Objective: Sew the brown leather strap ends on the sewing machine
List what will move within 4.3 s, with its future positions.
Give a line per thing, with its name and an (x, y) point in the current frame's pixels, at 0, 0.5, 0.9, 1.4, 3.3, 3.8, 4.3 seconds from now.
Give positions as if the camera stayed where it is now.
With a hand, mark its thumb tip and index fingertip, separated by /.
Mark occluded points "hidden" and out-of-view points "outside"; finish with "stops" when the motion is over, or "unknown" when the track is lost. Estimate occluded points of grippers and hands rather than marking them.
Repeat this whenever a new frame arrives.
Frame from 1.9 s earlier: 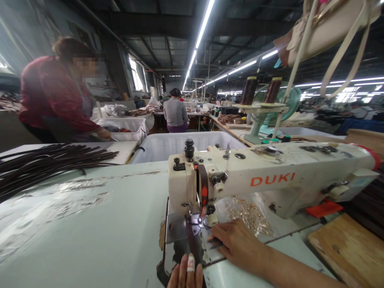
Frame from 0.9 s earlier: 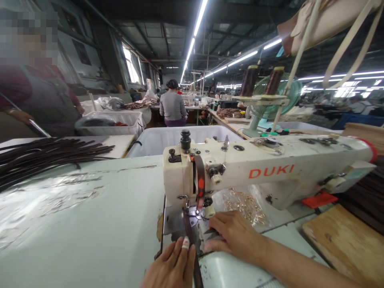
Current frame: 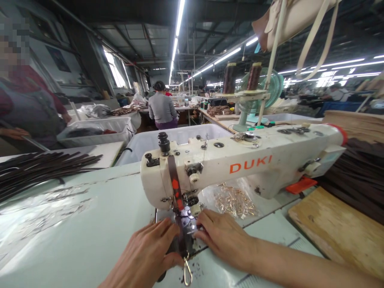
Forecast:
brown leather strap with metal clasp: (183, 238) (181, 238) (181, 237) (181, 237) (180, 234) (179, 222) (178, 222)
left hand: (180, 252)/(180, 237) (187, 257)/(175, 246) (188, 249)/(176, 246) (187, 249)/(176, 245) (182, 253)/(177, 263) (178, 225)/(181, 236) (171, 221)/(178, 222)
right hand: (195, 235)/(197, 228) (197, 242)/(195, 233) (195, 240)/(194, 231) (197, 243)/(195, 236) (197, 254)/(185, 243) (202, 247)/(184, 230) (200, 248)/(186, 233)

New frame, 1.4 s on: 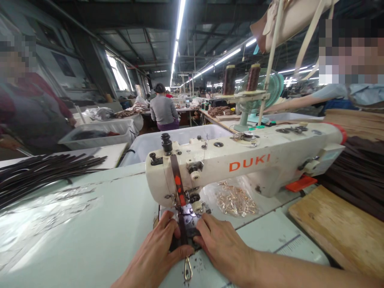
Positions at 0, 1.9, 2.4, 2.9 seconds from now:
brown leather strap with metal clasp: (184, 234) (183, 230) (181, 219) (181, 219)
left hand: (190, 245)/(179, 241) (184, 248)/(180, 257) (181, 221)/(184, 232) (175, 218)/(180, 219)
right hand: (199, 239)/(197, 232) (199, 250)/(188, 239) (204, 243)/(187, 227) (203, 244)/(188, 230)

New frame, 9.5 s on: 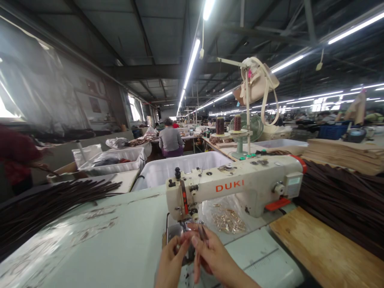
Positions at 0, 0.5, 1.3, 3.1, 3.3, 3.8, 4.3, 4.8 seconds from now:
left hand: (192, 238)/(187, 249) (203, 271)/(211, 260) (181, 231)/(179, 238) (175, 228)/(176, 228) stops
right hand: (195, 236)/(188, 233) (218, 270)/(226, 287) (276, 211)/(279, 205) unknown

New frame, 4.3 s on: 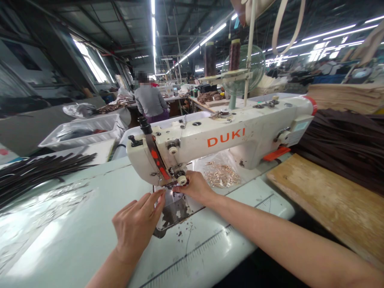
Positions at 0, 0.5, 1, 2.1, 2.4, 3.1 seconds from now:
left hand: (161, 194)/(162, 192) (160, 195)/(161, 194) (163, 195)/(164, 194) (183, 214)/(186, 218) (169, 192)/(172, 194) (167, 191)/(172, 193)
right hand: (174, 190)/(177, 187) (175, 188)/(178, 186) (175, 188)/(179, 187) (187, 215)/(184, 213) (183, 185)/(185, 186) (187, 183)/(186, 186)

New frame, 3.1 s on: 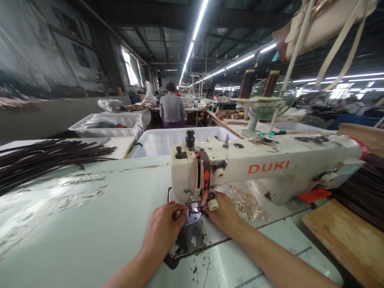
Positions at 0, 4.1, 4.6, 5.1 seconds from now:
long brown leather strap: hidden hidden (1, 264) (179, 246)

